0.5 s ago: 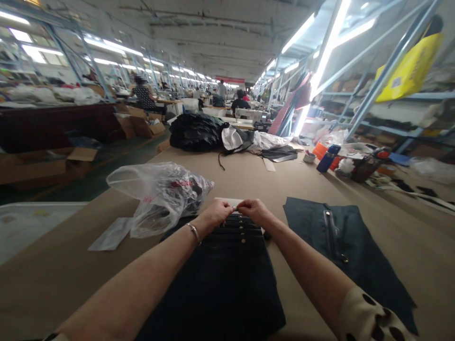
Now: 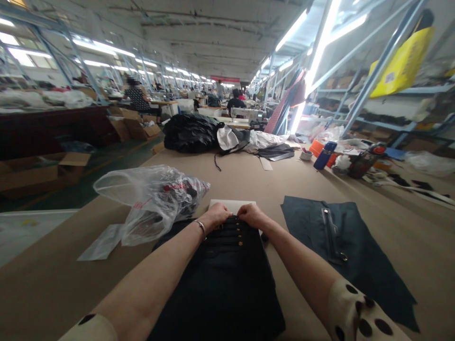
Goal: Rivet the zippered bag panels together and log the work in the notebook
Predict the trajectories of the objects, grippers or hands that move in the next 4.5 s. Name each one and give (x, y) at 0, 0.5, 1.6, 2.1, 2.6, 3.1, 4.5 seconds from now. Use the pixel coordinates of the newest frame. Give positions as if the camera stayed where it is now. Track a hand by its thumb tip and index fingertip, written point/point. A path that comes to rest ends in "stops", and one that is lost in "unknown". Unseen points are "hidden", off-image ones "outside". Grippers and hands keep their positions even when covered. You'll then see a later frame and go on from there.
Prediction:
right hand: (236, 216)/(238, 217) (235, 216)/(239, 217) (234, 213)/(234, 215) (239, 218)/(236, 219) (242, 221)/(238, 222) (244, 225)/(238, 223) (241, 226)/(236, 225)

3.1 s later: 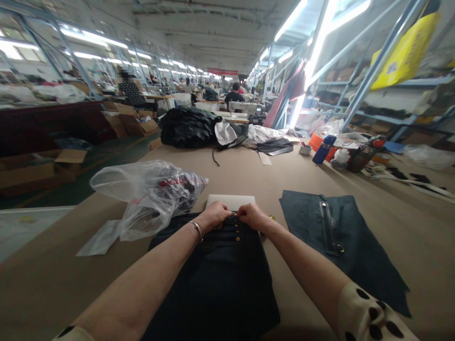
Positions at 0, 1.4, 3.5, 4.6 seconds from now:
left hand: (235, 212)/(230, 218) (225, 212)/(220, 216) (230, 210)/(226, 214) (224, 210)/(227, 221)
right hand: (242, 219)/(237, 217) (239, 220)/(235, 220) (239, 222)/(235, 220) (229, 223)/(228, 228)

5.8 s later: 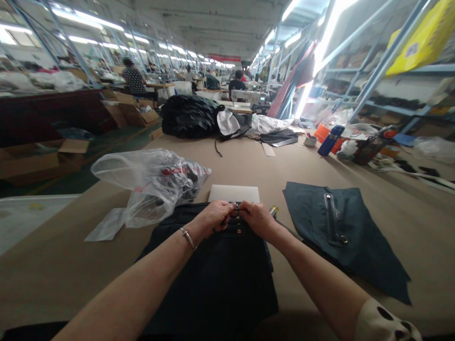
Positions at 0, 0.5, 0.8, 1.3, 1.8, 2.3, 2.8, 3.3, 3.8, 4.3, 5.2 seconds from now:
left hand: (236, 203)/(235, 215) (238, 209)/(233, 217) (237, 211)/(231, 217) (233, 207)/(229, 213) (235, 198)/(239, 204) (229, 198)/(230, 210) (236, 220)/(231, 225) (237, 217)/(233, 224) (236, 217)/(232, 225) (237, 220)/(228, 226) (224, 202)/(229, 218)
right hand: (240, 211)/(238, 214) (242, 216)/(237, 216) (243, 219)/(237, 217) (243, 217)/(237, 218) (225, 216)/(223, 215) (237, 201)/(238, 203) (234, 225)/(234, 224) (242, 222)/(238, 223) (245, 224)/(239, 224) (245, 224)/(242, 227) (217, 223)/(214, 225)

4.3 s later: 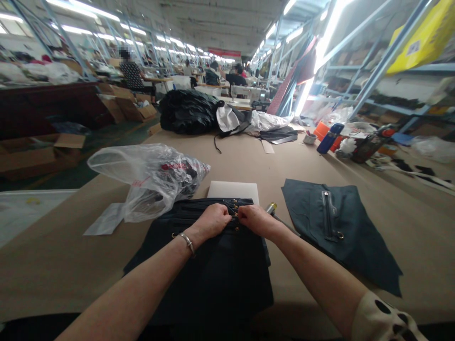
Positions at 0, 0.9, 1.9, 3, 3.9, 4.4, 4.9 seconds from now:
left hand: (236, 215)/(227, 221) (223, 197)/(228, 213) (232, 227)/(222, 235) (234, 222)/(231, 228) (218, 220)/(211, 228) unknown
right hand: (243, 220)/(241, 222) (216, 217)/(213, 219) (231, 232)/(234, 236) (242, 225)/(235, 225) (244, 229)/(240, 230) stops

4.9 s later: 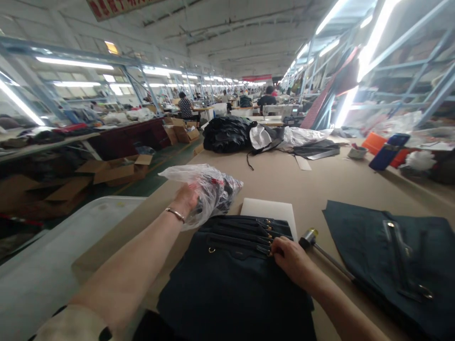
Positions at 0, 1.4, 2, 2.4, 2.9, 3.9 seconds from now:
mallet with yellow and black head: (331, 260) (327, 249) (297, 228) (303, 232) (298, 255) (323, 265)
left hand: (198, 172)/(201, 174) (263, 237)/(262, 222) stops
right hand: (279, 254)/(273, 255) (340, 272)/(331, 266) (316, 254)/(307, 240) (320, 264)/(311, 245) (324, 287)/(313, 266) (352, 302)/(340, 279)

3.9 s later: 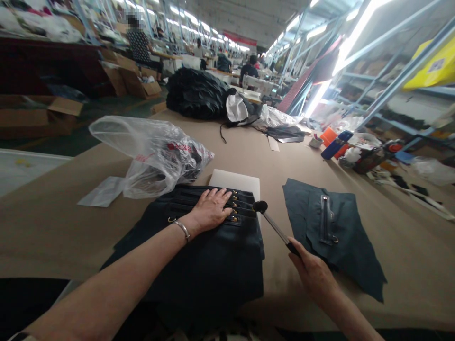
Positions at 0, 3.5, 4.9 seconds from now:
mallet with yellow and black head: (277, 228) (296, 219) (296, 219)
dark teal panel with zipper: (329, 225) (328, 221) (248, 241)
right hand: (293, 252)/(287, 238) (329, 218)/(318, 219) (242, 211)/(246, 211)

